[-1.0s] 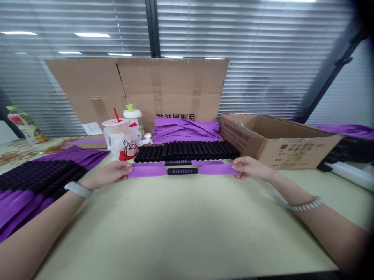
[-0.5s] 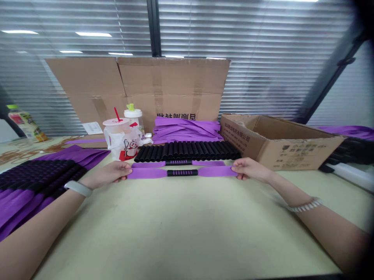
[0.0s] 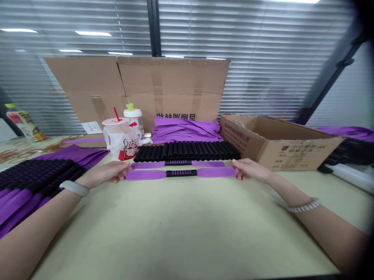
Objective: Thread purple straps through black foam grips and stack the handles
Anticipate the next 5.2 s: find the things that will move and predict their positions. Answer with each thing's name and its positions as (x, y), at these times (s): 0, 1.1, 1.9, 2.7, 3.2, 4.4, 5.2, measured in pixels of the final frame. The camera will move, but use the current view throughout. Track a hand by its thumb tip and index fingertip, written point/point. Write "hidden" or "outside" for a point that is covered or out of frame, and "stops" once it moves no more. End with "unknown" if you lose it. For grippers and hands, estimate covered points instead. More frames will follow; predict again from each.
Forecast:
left hand: (134, 163)/(130, 173) (139, 181)/(128, 181) (162, 191)/(158, 168) (160, 187)/(158, 168) unknown
right hand: (229, 161)/(235, 173) (212, 174)/(208, 168) (194, 170)/(189, 168) stops

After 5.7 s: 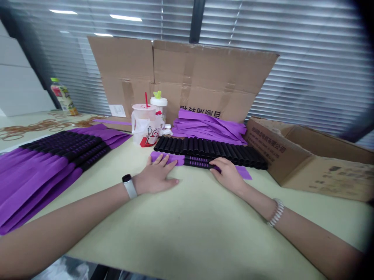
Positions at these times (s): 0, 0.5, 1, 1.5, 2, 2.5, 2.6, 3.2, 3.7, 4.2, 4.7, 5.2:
left hand: (180, 181)/(176, 160) (178, 179)/(176, 159) (177, 179)/(175, 159) (178, 180)/(176, 160) (179, 183)/(176, 160) (181, 172)/(177, 154) (185, 173)/(180, 154) (184, 162)/(185, 154) (187, 163)/(186, 158) (187, 162)/(186, 159) (187, 162)/(186, 156) (180, 172)/(175, 154)
right hand: (211, 168)/(207, 165) (210, 168)/(206, 163) (210, 168)/(206, 163) (211, 168)/(207, 164) (231, 181)/(232, 166) (224, 182)/(224, 164) (219, 183)/(219, 164) (219, 172)/(216, 162) (211, 169)/(208, 164) (211, 167)/(208, 164) (211, 167)/(208, 164) (225, 180)/(226, 165)

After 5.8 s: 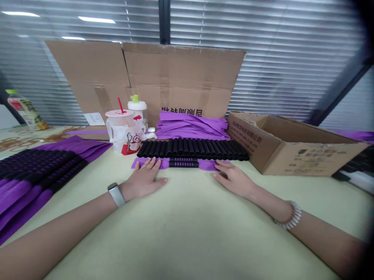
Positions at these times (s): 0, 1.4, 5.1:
plain purple strap: hidden (208, 175) (199, 201)
right hand: (214, 174)/(214, 165) (212, 163)/(227, 171) (259, 185)/(256, 186)

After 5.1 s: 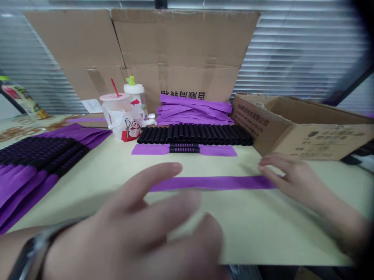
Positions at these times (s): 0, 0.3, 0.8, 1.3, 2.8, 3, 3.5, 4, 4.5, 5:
plain purple strap: (196, 183) (204, 181) (203, 168) (202, 168) (217, 182) (226, 180) (228, 179) (237, 185) (244, 196) (241, 173)
left hand: (188, 222)/(184, 219) (195, 184)/(192, 183) (188, 171)/(174, 179) (160, 173)/(152, 179) (167, 184)/(173, 179) (180, 187)/(183, 184) (181, 185)/(183, 184) (180, 188)/(183, 191) (182, 189)/(180, 196) (177, 176)/(180, 172)
right hand: (260, 167)/(257, 168) (205, 191)/(204, 184) (216, 166)/(226, 173) (240, 163)/(259, 173) (287, 151)/(279, 146) (212, 171)/(210, 177) (189, 186)/(189, 188) (189, 189)/(186, 191) (188, 189)/(191, 196) (194, 177)/(195, 183)

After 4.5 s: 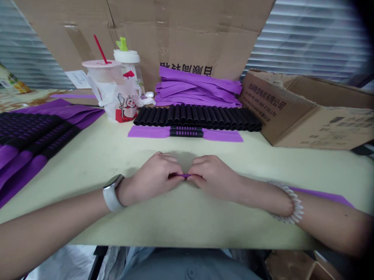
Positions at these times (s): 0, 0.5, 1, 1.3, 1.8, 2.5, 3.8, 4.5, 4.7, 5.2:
plain purple strap: (257, 187) (256, 162) (251, 166) (251, 166) (252, 169) (258, 182) (140, 162) (138, 168) stops
left hand: (184, 175)/(182, 182) (179, 162)/(182, 158) (182, 176)/(180, 174) (181, 177)/(176, 177) (182, 180)/(176, 177) (183, 178)/(179, 184) (210, 168)/(208, 167) (211, 169)/(210, 170) (212, 169)/(209, 172) (211, 168)/(206, 171)
right hand: (190, 175)/(192, 182) (197, 163)/(197, 169) (192, 174)/(189, 174) (190, 176)/(190, 174) (190, 178)/(191, 176) (189, 178)/(194, 183) (220, 168)/(214, 169) (219, 169)/(214, 172) (219, 169)/(215, 174) (217, 169)/(217, 174)

